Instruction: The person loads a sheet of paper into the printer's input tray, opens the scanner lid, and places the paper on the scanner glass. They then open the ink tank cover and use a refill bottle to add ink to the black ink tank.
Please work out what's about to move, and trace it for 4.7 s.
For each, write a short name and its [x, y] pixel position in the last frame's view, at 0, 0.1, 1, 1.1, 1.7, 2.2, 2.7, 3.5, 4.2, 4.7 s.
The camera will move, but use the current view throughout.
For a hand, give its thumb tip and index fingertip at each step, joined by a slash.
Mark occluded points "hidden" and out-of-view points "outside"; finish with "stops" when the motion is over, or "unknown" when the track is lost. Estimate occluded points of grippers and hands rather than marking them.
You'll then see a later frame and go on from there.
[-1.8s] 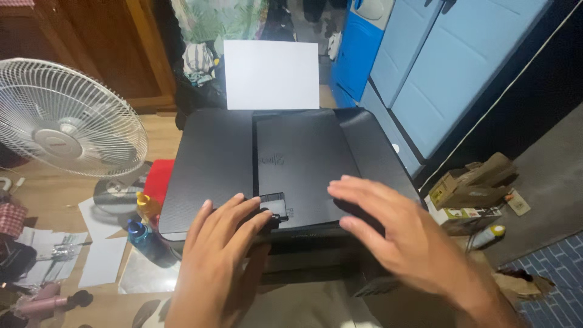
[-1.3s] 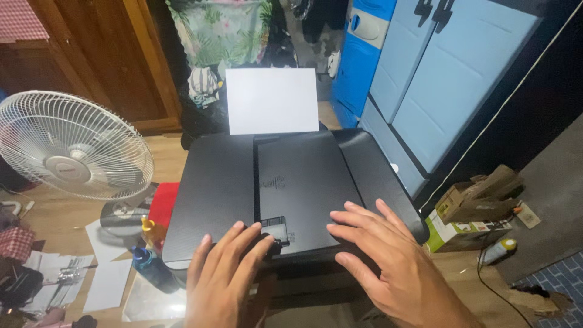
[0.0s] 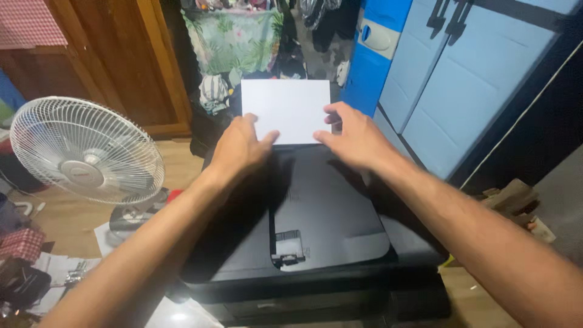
stack of white paper: [287, 113] [287, 116] [287, 115] [287, 110] [302, 47] [303, 66] [274, 56] [257, 87] [252, 91] [246, 92]
left hand: [277, 132]/[258, 120] [267, 128]/[246, 123] [252, 124]/[240, 114] [250, 118]/[240, 108] [246, 43]/[247, 45] [248, 58]/[251, 52] [220, 57]/[225, 50] [207, 110]/[212, 100] [208, 115]/[213, 106] [200, 120]/[208, 107]
right hand: [318, 135]/[330, 110] [321, 128]/[335, 110] [325, 130]/[326, 121] [328, 125]/[331, 114] [358, 55]/[355, 37] [359, 76]/[355, 54] [329, 91]/[321, 77] [303, 122]/[291, 120] [295, 130]/[286, 133] [292, 142]/[286, 143]

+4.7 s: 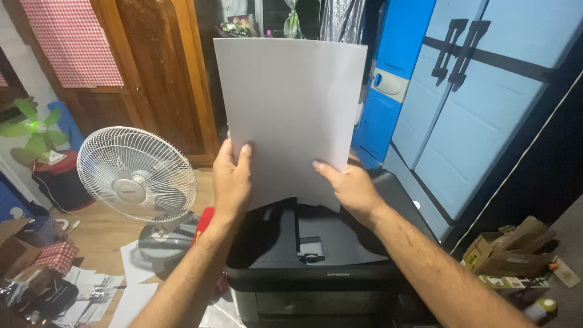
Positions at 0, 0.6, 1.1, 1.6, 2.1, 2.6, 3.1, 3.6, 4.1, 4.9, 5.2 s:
stack of white paper: [289, 124] [274, 145] [312, 149] [296, 131] [283, 131] [284, 128] [280, 133] [282, 132] [307, 105] [302, 156] [316, 108]
left hand: [248, 144]/[253, 135] [270, 138]/[273, 124] [264, 179]/[275, 135] [251, 141]/[255, 126] [241, 140]/[247, 136] [234, 131]/[246, 131] [227, 133]/[240, 135] [229, 139]/[240, 139] [249, 96]/[241, 83] [305, 116]/[303, 112] [286, 110]/[283, 99]
right hand: [317, 164]/[310, 165] [324, 190]/[295, 141] [330, 162]/[322, 169] [327, 140]/[321, 135] [317, 149]/[305, 153] [333, 123]/[309, 136] [325, 129]/[310, 137] [321, 143]/[316, 138] [337, 132]/[336, 143] [339, 108]/[325, 98] [354, 93]/[409, 40]

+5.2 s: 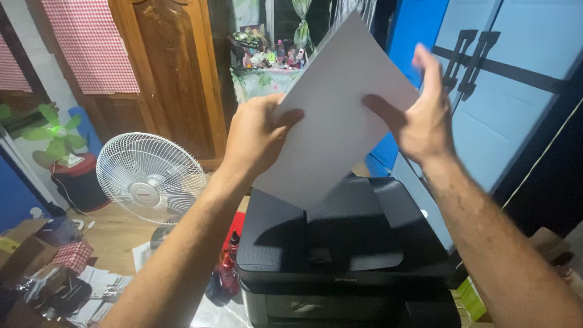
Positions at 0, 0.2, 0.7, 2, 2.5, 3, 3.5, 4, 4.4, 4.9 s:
stack of white paper: [330, 114] [330, 121] [316, 132] [310, 132] [316, 125] [314, 118] [331, 152] [319, 132] [312, 139] [311, 109]
left hand: [300, 115]/[297, 105] [289, 127]/[298, 111] [278, 132]/[280, 132] [264, 141]/[264, 130] [262, 145]/[264, 133] [268, 132]/[249, 114] [321, 119]/[327, 106] [295, 111]/[290, 112] [283, 121]/[279, 123] [264, 132]/[273, 126]
right hand: [368, 100]/[423, 49] [373, 114]/[396, 94] [341, 145]/[334, 140] [329, 157]/[326, 155] [331, 158]/[326, 158] [343, 149]/[343, 146] [343, 131]/[334, 121] [375, 106]/[404, 61] [364, 146]/[370, 133] [339, 150]/[336, 141]

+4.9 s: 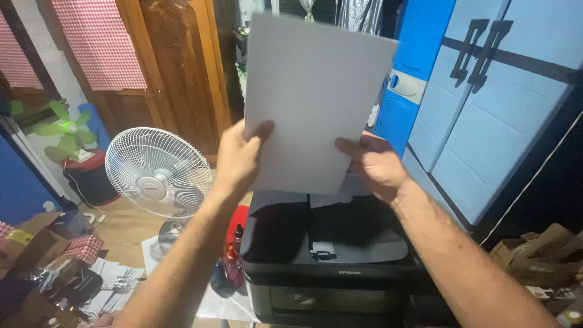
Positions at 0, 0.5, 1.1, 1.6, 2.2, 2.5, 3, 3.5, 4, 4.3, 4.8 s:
stack of white paper: [312, 105] [301, 126] [322, 109] [377, 88] [358, 104] [353, 104] [348, 110] [353, 109] [369, 98] [376, 104] [376, 109]
left hand: [265, 128]/[274, 122] [267, 144]/[271, 144] [279, 126]/[277, 133] [301, 140]/[301, 135] [313, 141]/[317, 141] [314, 151]/[316, 145] [324, 144]/[336, 154] [323, 143]/[335, 152] [316, 150]/[323, 161] [307, 131]/[315, 136] [302, 148]/[311, 146]
right hand: [340, 145]/[338, 137] [342, 156]/[330, 139] [348, 137]/[341, 139] [396, 112]/[389, 108] [378, 119]/[372, 115] [374, 120]/[368, 116] [369, 128]/[363, 124] [373, 128]/[367, 123] [391, 121]/[385, 117] [398, 123]/[398, 121] [397, 127]/[398, 121]

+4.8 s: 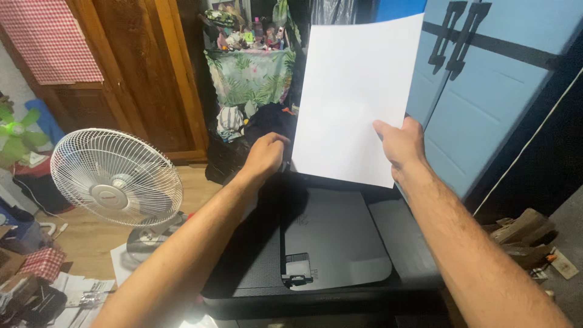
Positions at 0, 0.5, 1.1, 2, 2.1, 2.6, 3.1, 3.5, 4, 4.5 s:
stack of white paper: [353, 102] [326, 83] [369, 98] [354, 186] [355, 186] [365, 175] [363, 174] [361, 167] [342, 124] [320, 73]
left hand: [276, 146]/[286, 143] [317, 150]/[319, 146] [288, 172]/[288, 173] [283, 171]/[288, 171] [284, 171]/[290, 170] [287, 155]/[296, 150] [291, 142]/[294, 136] [283, 141]/[285, 134] [277, 102]/[295, 114] [280, 92]/[279, 82]
right hand: [376, 122]/[377, 115] [350, 105]/[350, 102] [392, 118]/[394, 113] [385, 190]/[380, 172] [388, 190]/[382, 175] [396, 181]/[392, 164] [396, 178]/[393, 164] [393, 174]/[390, 155] [371, 136]/[366, 123] [341, 102]/[336, 97]

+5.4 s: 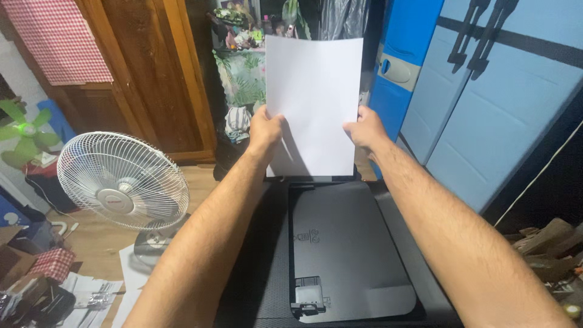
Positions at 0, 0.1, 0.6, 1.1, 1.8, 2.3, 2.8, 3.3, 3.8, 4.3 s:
stack of white paper: [312, 108] [310, 116] [307, 132] [307, 151] stops
black document feeder tray: [346, 251] [346, 251] [346, 251] [346, 251] [346, 251] [346, 251] [346, 251] [346, 251] [351, 226] [346, 220]
left hand: [282, 116]/[280, 108] [281, 122]/[281, 115] [276, 146]/[281, 142] [275, 154]/[273, 159] [287, 153]/[276, 159] [287, 157]/[262, 144] [335, 236]/[319, 204] [358, 297]/[337, 260] [364, 298]/[337, 242] [357, 292]/[337, 242]
right hand: [343, 126]/[343, 114] [342, 132]/[342, 122] [340, 153]/[344, 149] [341, 164]/[341, 162] [336, 156]/[341, 157] [340, 150]/[358, 138] [335, 219]/[344, 181] [392, 260]/[399, 224] [395, 250]/[392, 210] [424, 278]/[411, 257]

